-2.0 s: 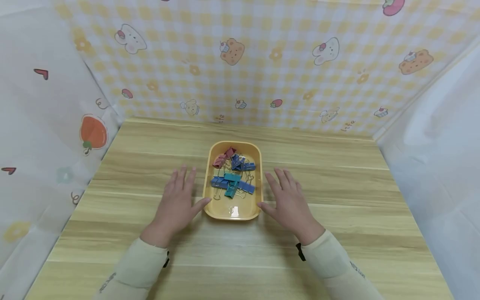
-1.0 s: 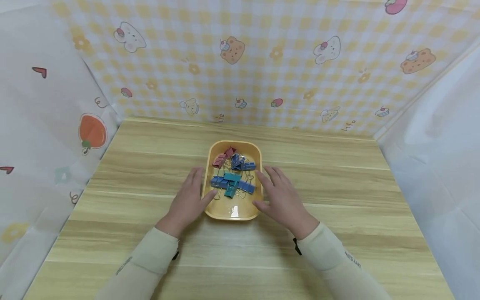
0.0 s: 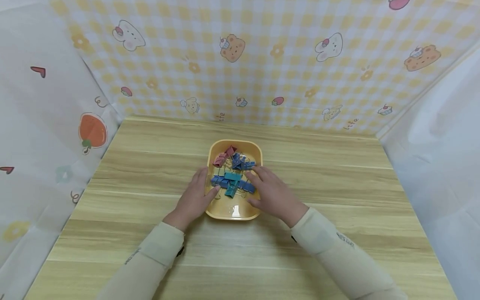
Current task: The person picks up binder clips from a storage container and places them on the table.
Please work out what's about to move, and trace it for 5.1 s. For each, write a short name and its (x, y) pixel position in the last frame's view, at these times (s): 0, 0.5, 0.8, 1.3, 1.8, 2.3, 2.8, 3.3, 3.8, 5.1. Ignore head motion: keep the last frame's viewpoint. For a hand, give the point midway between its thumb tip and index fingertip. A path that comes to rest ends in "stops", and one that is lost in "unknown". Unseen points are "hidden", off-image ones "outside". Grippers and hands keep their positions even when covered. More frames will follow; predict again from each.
blue binder clip: (247, 187) (247, 187) (247, 187) (244, 187) (243, 187) (242, 188) (241, 188) (241, 188) (241, 185) (251, 171)
right hand: (244, 187) (242, 188) (241, 189) (240, 186) (240, 185) (239, 185) (238, 187) (237, 188) (239, 187) (249, 172)

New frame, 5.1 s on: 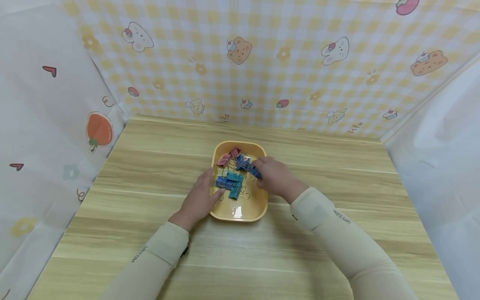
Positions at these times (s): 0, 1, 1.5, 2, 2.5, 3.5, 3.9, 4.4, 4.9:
blue binder clip: (256, 172) (271, 169) (274, 170) (275, 173) (272, 178) (270, 181) stops
right hand: (253, 173) (269, 169) (272, 170) (272, 174) (268, 179) stops

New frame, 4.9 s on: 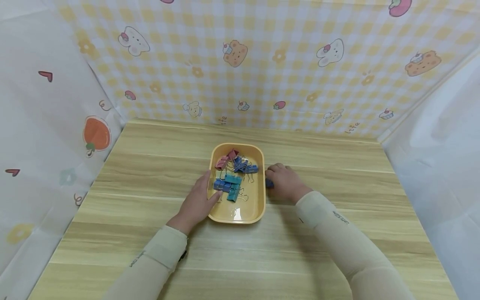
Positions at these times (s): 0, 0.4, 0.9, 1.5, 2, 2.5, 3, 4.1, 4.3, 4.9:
right hand: (263, 183) (267, 177) (270, 164) (260, 165) (246, 176) (237, 187) (233, 192) (228, 198) (228, 199) (230, 202)

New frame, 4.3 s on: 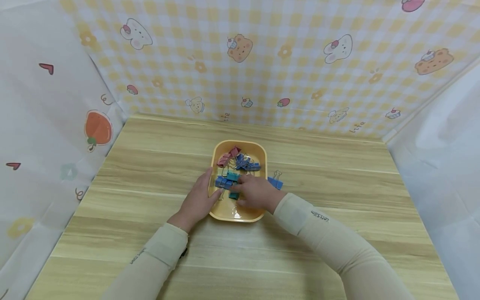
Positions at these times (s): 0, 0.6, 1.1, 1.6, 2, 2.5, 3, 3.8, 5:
teal binder clip: (235, 193) (235, 193) (236, 193) (238, 193) (240, 194) (242, 195) (244, 194) (248, 188) (265, 167)
right hand: (230, 197) (231, 200) (230, 200) (232, 200) (235, 201) (237, 202) (239, 201) (242, 195) (258, 174)

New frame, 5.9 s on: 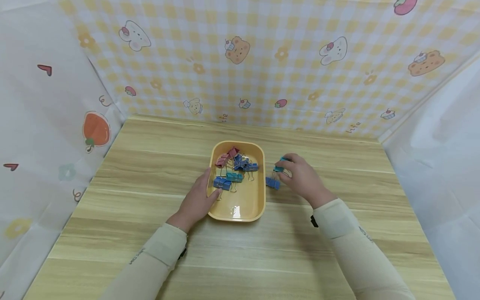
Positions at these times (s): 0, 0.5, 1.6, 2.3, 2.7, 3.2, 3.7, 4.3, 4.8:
teal binder clip: (281, 165) (287, 168) (290, 176) stops
right hand: (275, 171) (280, 172) (285, 179) (284, 181) (283, 181) (282, 183) (282, 183) (282, 180) (283, 174)

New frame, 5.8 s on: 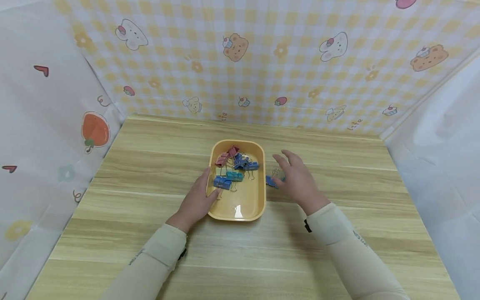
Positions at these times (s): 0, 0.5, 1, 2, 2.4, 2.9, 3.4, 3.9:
right hand: (271, 167) (260, 169) (249, 173) (232, 181) (230, 179) stops

